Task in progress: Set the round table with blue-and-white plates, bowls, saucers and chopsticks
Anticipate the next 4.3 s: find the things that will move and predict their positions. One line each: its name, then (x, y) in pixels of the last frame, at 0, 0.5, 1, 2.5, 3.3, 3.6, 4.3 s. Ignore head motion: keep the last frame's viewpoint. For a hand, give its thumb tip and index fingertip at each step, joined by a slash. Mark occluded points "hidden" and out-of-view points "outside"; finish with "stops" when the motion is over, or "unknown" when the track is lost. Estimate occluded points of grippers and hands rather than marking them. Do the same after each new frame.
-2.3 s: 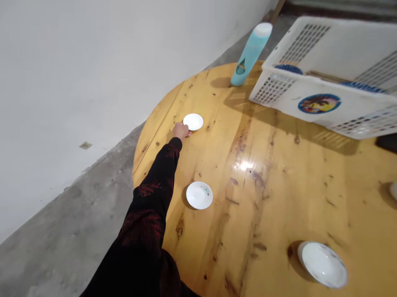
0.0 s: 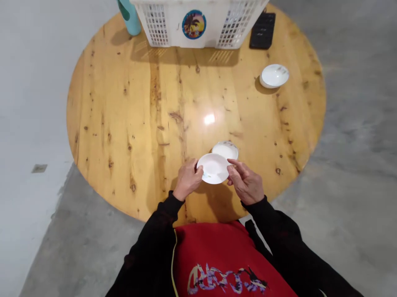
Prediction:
small white saucer: (213, 168) (227, 155) (223, 153) (271, 189) outside outside (349, 71)
left hand: (200, 166)/(198, 171) (216, 156)/(217, 160) (214, 154)/(209, 145) (257, 184)/(253, 189) outside/(388, 187) outside/(388, 154) (344, 73)/(334, 78)
right hand: (230, 167)/(226, 162) (239, 153)/(234, 149) (234, 152)/(230, 148) (285, 189)/(276, 187) outside outside (362, 65)/(339, 76)

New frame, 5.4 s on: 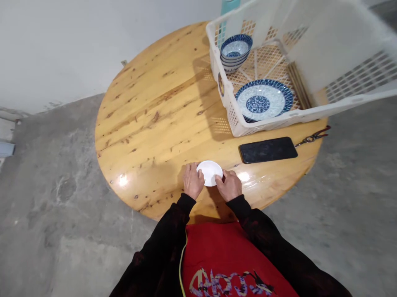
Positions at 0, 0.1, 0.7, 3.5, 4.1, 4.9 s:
small white saucer: (209, 172) (209, 173) (206, 172) outside outside (309, 11)
left hand: (199, 171)/(200, 166) (198, 171)/(199, 165) (196, 169)/(196, 165) outside outside (296, 32)/(286, 34)

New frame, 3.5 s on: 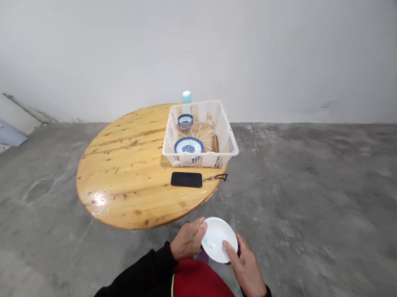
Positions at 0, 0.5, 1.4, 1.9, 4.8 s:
small white saucer: (219, 239) (210, 162) (205, 116) (206, 120) (192, 120)
left hand: (207, 222)/(213, 231) (203, 159)/(205, 165) (205, 122)/(204, 122) (208, 126)/(204, 126) (161, 175)/(164, 177)

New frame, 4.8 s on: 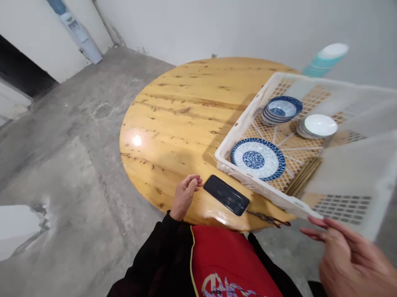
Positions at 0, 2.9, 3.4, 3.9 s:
blue-and-white plate: (256, 159) (313, 130) (284, 180) (186, 233)
stack of blue-and-white plates: hidden (309, 140) (284, 188) hidden
left hand: (198, 178)/(201, 179) (274, 128)/(273, 131) (249, 190)/(255, 181) (165, 239)/(170, 224)

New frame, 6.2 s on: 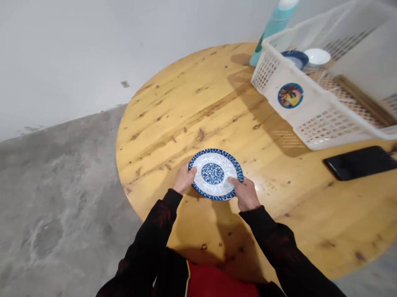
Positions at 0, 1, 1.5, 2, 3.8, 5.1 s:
blue-and-white plate: (214, 173) hidden hidden (201, 132) (268, 198) (266, 200)

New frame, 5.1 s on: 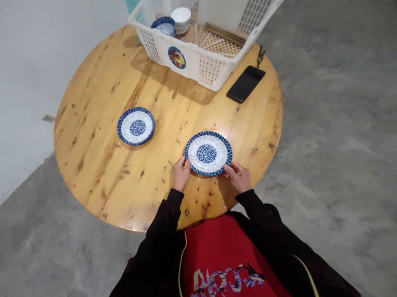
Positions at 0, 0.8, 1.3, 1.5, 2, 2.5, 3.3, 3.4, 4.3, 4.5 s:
right hand: (223, 165)/(223, 167) (244, 198)/(242, 197) (243, 212)/(242, 208) (255, 240)/(253, 233) (245, 275)/(241, 262) (188, 280)/(189, 269) (185, 236)/(188, 233) (189, 218)/(192, 217) (202, 164)/(201, 166) (202, 164)/(203, 165)

